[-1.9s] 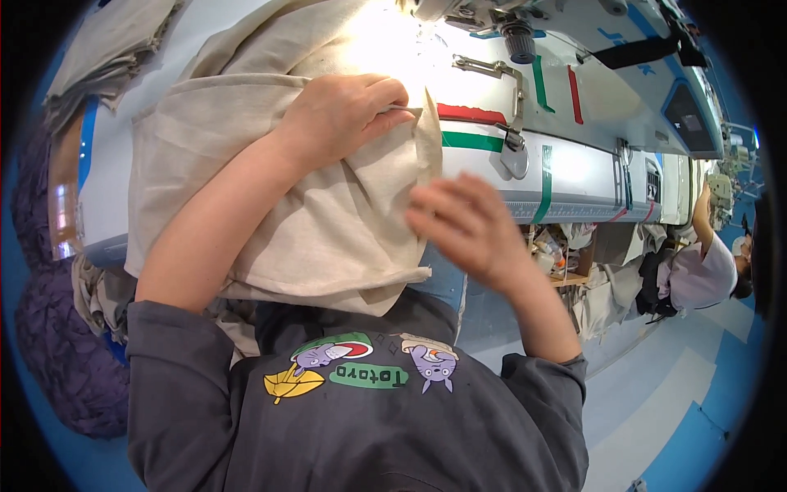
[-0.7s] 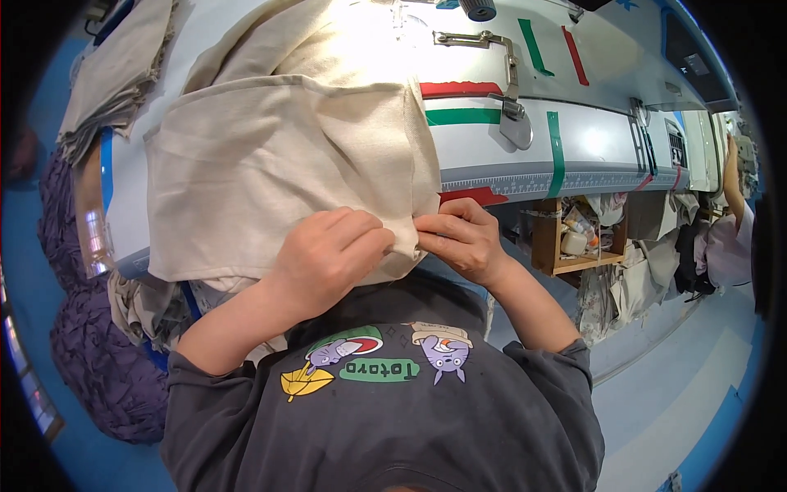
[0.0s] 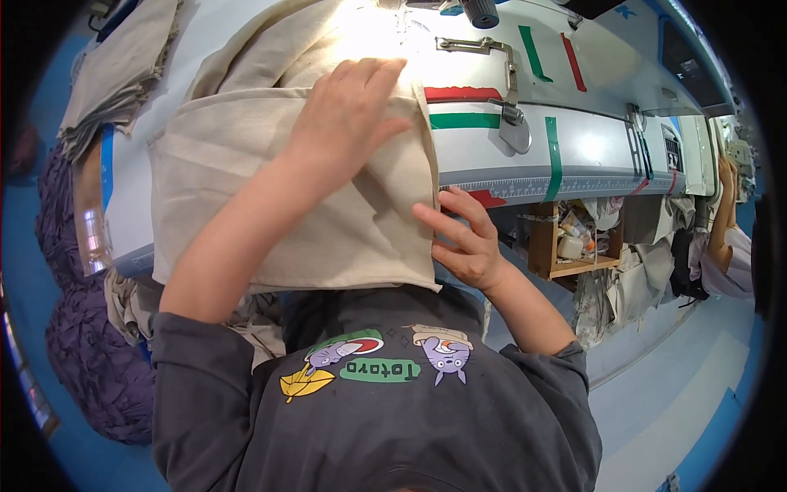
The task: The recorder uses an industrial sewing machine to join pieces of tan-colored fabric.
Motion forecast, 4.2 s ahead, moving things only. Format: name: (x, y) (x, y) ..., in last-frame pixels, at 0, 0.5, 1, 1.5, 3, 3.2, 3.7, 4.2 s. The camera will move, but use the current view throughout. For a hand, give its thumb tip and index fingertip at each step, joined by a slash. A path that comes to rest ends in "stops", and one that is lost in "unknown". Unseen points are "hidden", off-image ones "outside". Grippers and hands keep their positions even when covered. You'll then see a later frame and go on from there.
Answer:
tan fabric garment: (301, 157) (313, 161) (309, 162) (309, 157) (304, 131) (304, 125) (305, 111) (301, 105)
left hand: (409, 106)/(405, 80) (410, 98)/(385, 87) (411, 102)/(384, 95) (382, 125)/(411, 99) (399, 108)/(420, 84) (396, 104)/(417, 79) (398, 90)/(412, 67) (390, 72)/(401, 58)
right hand: (434, 243)/(436, 241) (434, 252)/(436, 246) (436, 257)/(437, 250) (438, 262)/(435, 253) (431, 145)/(434, 136) (427, 137)/(429, 128) (422, 115)/(429, 110) (414, 103)/(429, 97)

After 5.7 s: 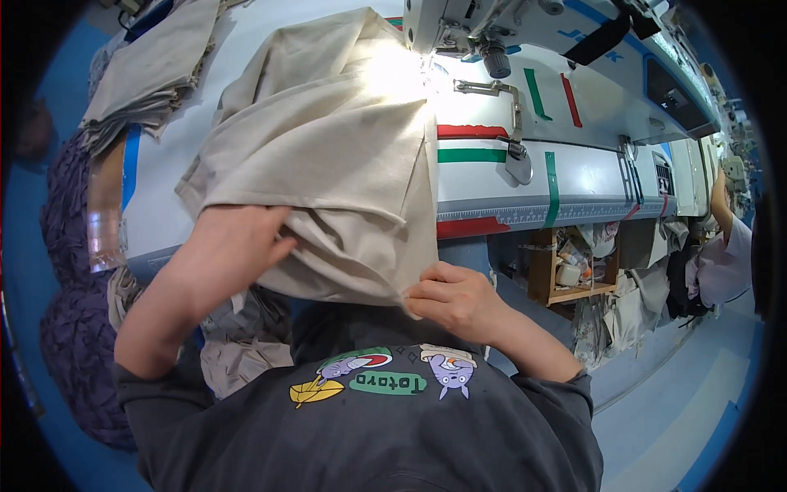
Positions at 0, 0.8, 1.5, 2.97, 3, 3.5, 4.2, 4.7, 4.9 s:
tan fabric garment: (326, 166) (322, 170) (324, 171) (324, 142) (325, 143) (317, 122) (327, 117) (322, 124) (321, 125)
left hand: (285, 243)/(284, 211) (409, 245)/(433, 220) (405, 250)/(429, 234) (410, 166)/(437, 132) (409, 162)/(435, 130) (411, 129)/(427, 104) (400, 178)/(425, 144) (407, 177)/(425, 137) (408, 180)/(434, 136)
right hand: (425, 312)/(415, 303) (427, 315)/(418, 303) (447, 250)/(457, 241) (440, 205)/(442, 198) (439, 203)/(441, 196) (437, 167)/(437, 160) (426, 275)/(432, 245) (436, 148)/(452, 150) (441, 165)/(449, 163)

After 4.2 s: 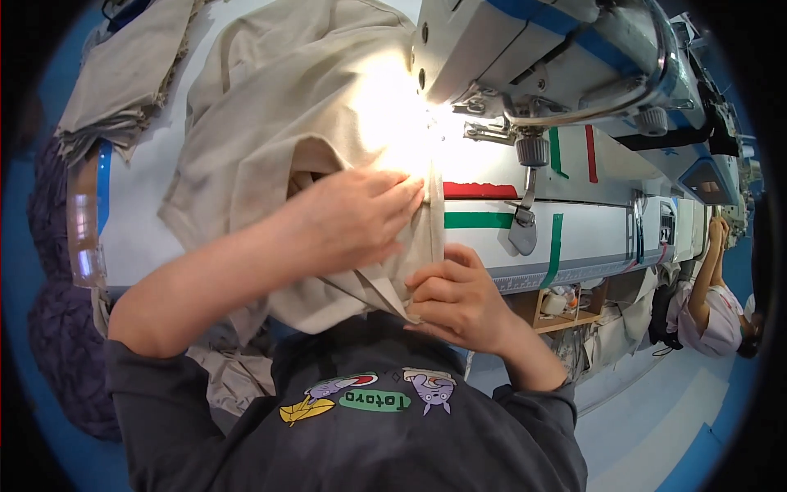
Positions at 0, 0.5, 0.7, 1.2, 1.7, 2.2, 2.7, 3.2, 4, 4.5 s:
tan fabric garment: (307, 154) (301, 164) (300, 164) (298, 151) (299, 136) (294, 121) (314, 129) (312, 197) (298, 193) (291, 185)
left hand: (388, 230)/(419, 194) (396, 232)/(420, 190) (396, 235)/(431, 190) (393, 214)/(434, 177) (397, 192)/(434, 158) (397, 159)/(420, 133) (274, 19)/(290, 5) (242, 218)/(219, 206) (422, 277)/(411, 267) (402, 226)/(432, 208)
right hand: (408, 335)/(417, 309) (431, 198)/(449, 202) (435, 219)/(444, 220) (427, 228)/(436, 225) (426, 204)/(437, 203) (427, 174)/(437, 171) (407, 301)/(393, 280) (414, 327)/(400, 315) (427, 225)/(448, 229) (432, 255)/(443, 261)

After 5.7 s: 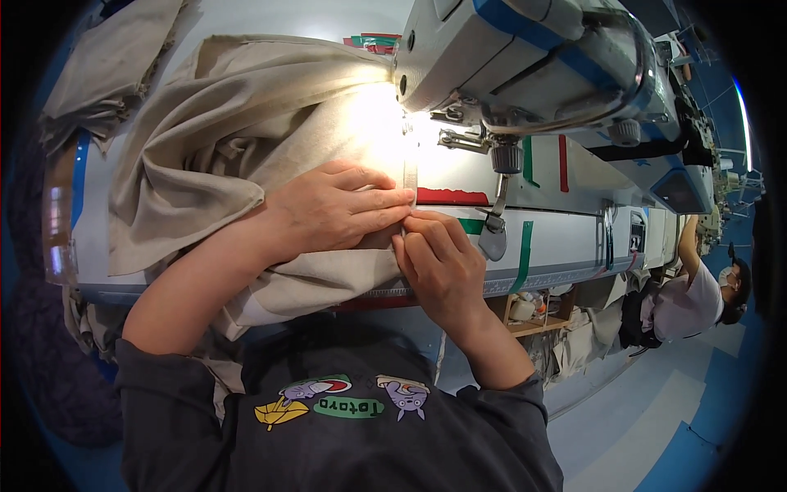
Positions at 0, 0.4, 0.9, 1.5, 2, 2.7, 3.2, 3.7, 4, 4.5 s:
tan fabric garment: (271, 172) (271, 151) (267, 130) (264, 123) (250, 119) (304, 244) (277, 227) (292, 216) (292, 209) (284, 208)
left hand: (383, 226)/(405, 209) (377, 196)/(405, 181) (377, 164)/(402, 148) (375, 147)/(402, 136) (363, 135)/(367, 122) (226, 230)/(235, 200) (295, 252)/(348, 211) (384, 190)/(401, 169) (377, 191)/(411, 161) (376, 184)/(406, 155)
right hand: (401, 239)/(410, 245) (400, 219)/(403, 206) (405, 187)/(402, 169) (395, 183)/(398, 154) (378, 197)/(384, 176) (382, 413)/(382, 390) (391, 362)/(374, 348) (391, 360)/(377, 350) (381, 354)/(365, 342) (412, 325)/(414, 306)

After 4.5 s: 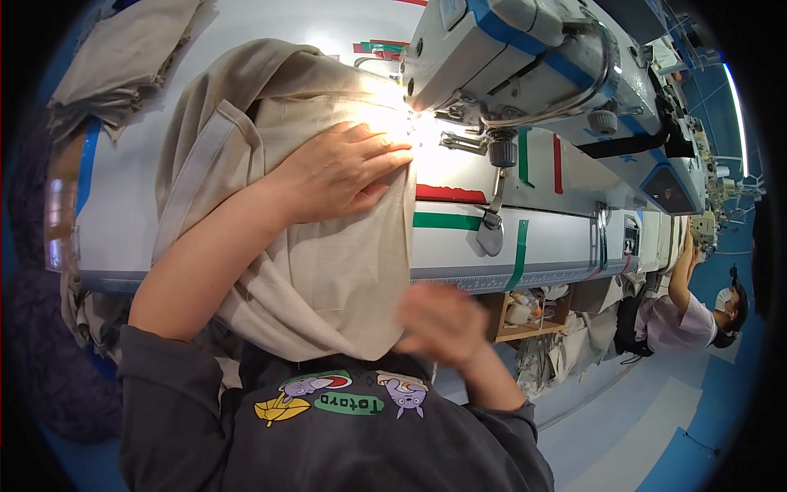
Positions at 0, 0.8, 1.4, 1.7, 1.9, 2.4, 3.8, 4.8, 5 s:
tan fabric garment: (295, 199) (306, 200) (305, 201) (301, 198) (305, 187) (304, 173) (306, 235) (300, 184) (302, 176)
left hand: (384, 181)/(413, 155) (394, 202)/(424, 170) (381, 204)/(397, 188) (364, 173)/(369, 163) (367, 156)/(372, 147) (362, 134)/(374, 124) (278, 262)/(291, 211) (309, 210)/(317, 155) (316, 191)/(323, 132)
right hand: (414, 317)/(416, 297) (429, 241)/(419, 216) (419, 207)/(434, 167) (407, 255)/(406, 258) (412, 252)/(409, 254) (414, 237)/(413, 242) (394, 326)/(385, 329) (414, 278)/(418, 285) (418, 266)/(421, 273)

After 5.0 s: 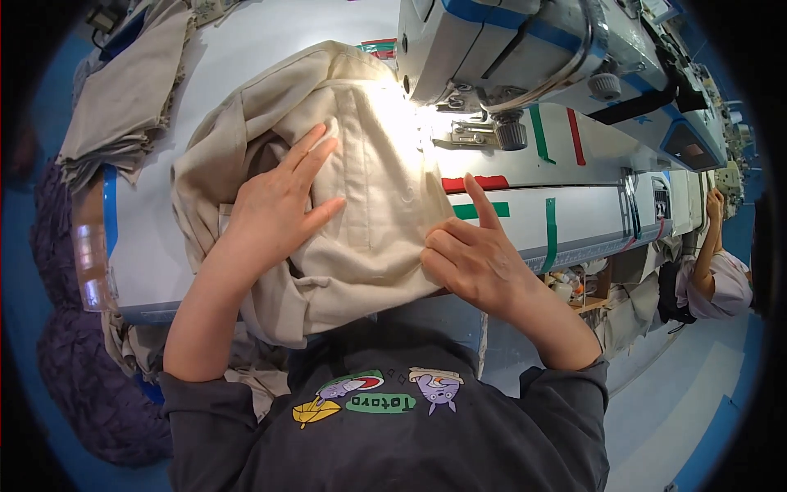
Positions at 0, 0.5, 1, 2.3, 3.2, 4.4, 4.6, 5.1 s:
tan fabric garment: (317, 191) (322, 188) (315, 191) (316, 176) (302, 213) (320, 201) (319, 192) (317, 158)
left hand: (334, 202)/(329, 143) (296, 182)/(310, 140) (387, 190)/(406, 165) (350, 231)/(343, 199) (53, 216)/(47, 171) (359, 150)/(326, 86) (357, 140)/(324, 80) (349, 107)/(317, 56)
right hand: (446, 260)/(449, 267) (426, 305)/(428, 310) (427, 172)/(444, 180) (410, 296)/(422, 265) (411, 335)/(409, 330) (436, 307)/(423, 303) (436, 297)/(424, 294) (436, 259)/(424, 254)

